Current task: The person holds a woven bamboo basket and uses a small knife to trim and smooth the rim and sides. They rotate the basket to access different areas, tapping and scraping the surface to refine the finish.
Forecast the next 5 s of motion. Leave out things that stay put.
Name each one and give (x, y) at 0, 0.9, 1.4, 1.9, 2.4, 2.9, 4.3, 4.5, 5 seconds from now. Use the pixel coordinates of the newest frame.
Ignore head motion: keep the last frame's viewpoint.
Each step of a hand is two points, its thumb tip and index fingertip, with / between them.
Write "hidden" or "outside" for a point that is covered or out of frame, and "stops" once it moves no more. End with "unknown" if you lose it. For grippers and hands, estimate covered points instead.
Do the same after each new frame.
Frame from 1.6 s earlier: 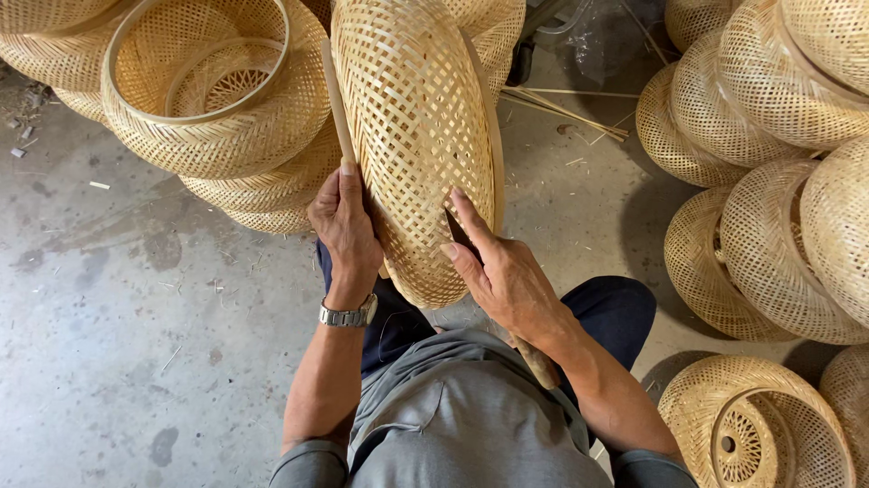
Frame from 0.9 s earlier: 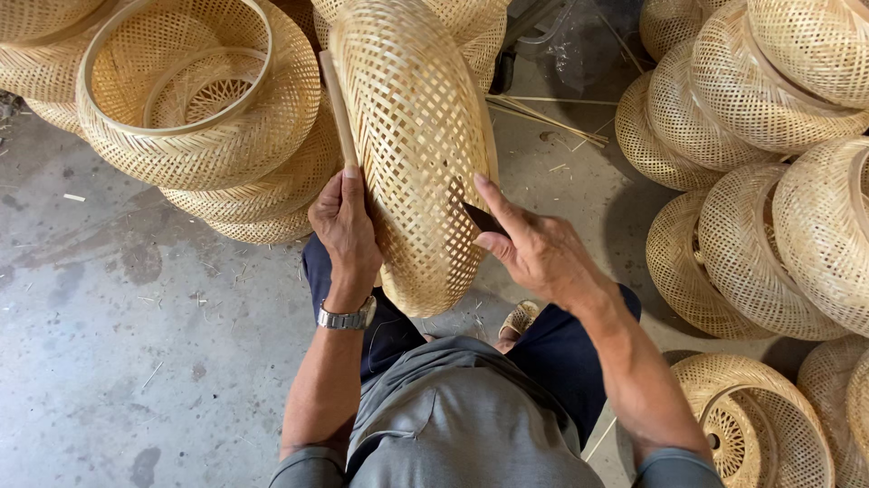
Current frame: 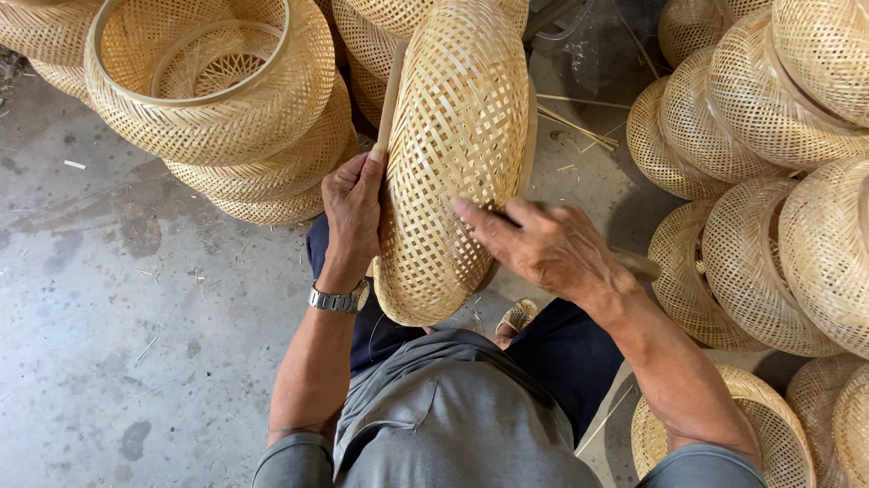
small knife with wooden handle: (563, 241) (563, 245) (558, 253) (583, 228) (598, 205) (598, 239) (532, 250) (536, 251) (536, 280)
right hand: (483, 233)/(456, 196) (478, 235)/(457, 196) (488, 252)/(469, 190) (482, 234)/(447, 176) (514, 165)/(499, 120) (546, 205)/(561, 145) (465, 240)/(455, 168) (461, 239)/(437, 189) (465, 266)/(442, 219)

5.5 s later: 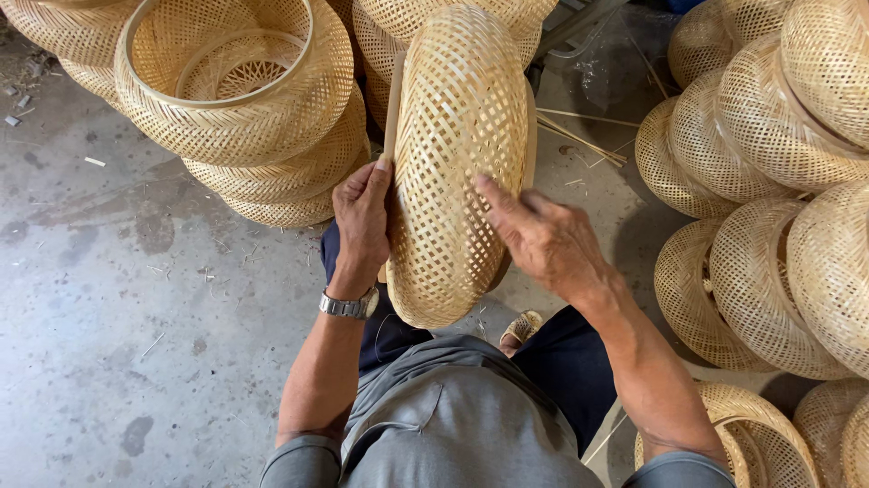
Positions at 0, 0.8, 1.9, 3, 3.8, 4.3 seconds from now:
woven bamboo basket: (458, 164) (442, 162) (428, 159) (458, 198) (452, 175) (450, 177)
small knife with wooden handle: (554, 255) (544, 260) (521, 280) (526, 269) (543, 296) (530, 286)
left hand: (382, 164)/(396, 160) (364, 152)/(381, 151) (350, 140)/(368, 143) (358, 201)/(394, 209) (369, 198)/(392, 204) (366, 201)/(390, 209)
right hand: (489, 218)/(480, 169) (461, 264)/(443, 193) (491, 239)/(488, 226) (504, 213)/(505, 218) (518, 253)/(529, 202) (500, 237)/(504, 192)

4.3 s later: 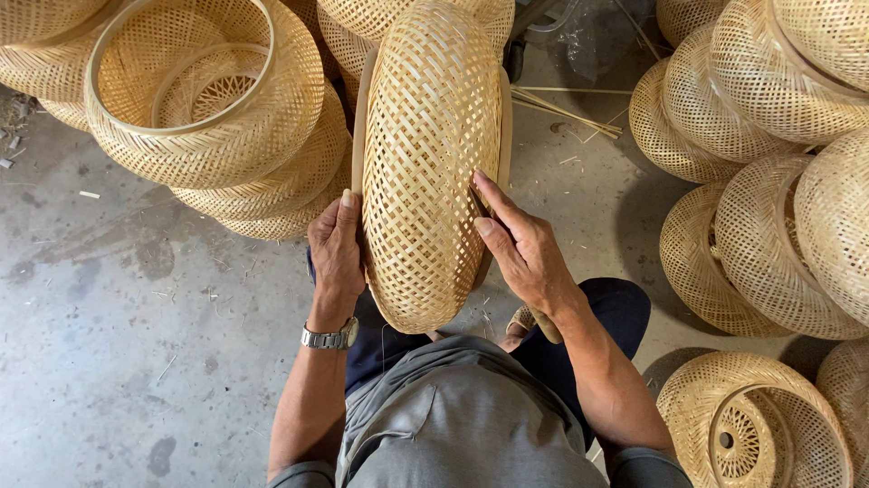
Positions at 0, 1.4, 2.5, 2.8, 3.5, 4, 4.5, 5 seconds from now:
woven bamboo basket: (429, 164) (414, 155) (408, 145) (421, 143) (437, 141) (455, 137) (447, 141) (447, 142)
small knife with wooden handle: (517, 268) (515, 284) (504, 268) (527, 234) (546, 220) (519, 280) (511, 284) (531, 285)
left hand: (345, 198)/(372, 204) (321, 180)/(343, 178) (328, 146)/(350, 147) (339, 128)/(362, 134) (357, 122)/(378, 131) (378, 114)/(401, 121) (386, 125)/(406, 125) (386, 130)/(408, 132)
right hand: (481, 221)/(482, 174) (454, 270)/(451, 202) (452, 251)/(453, 193) (462, 241)/(445, 173) (480, 184)/(465, 148) (481, 240)/(487, 183) (478, 230)/(491, 178) (501, 228)/(506, 192)

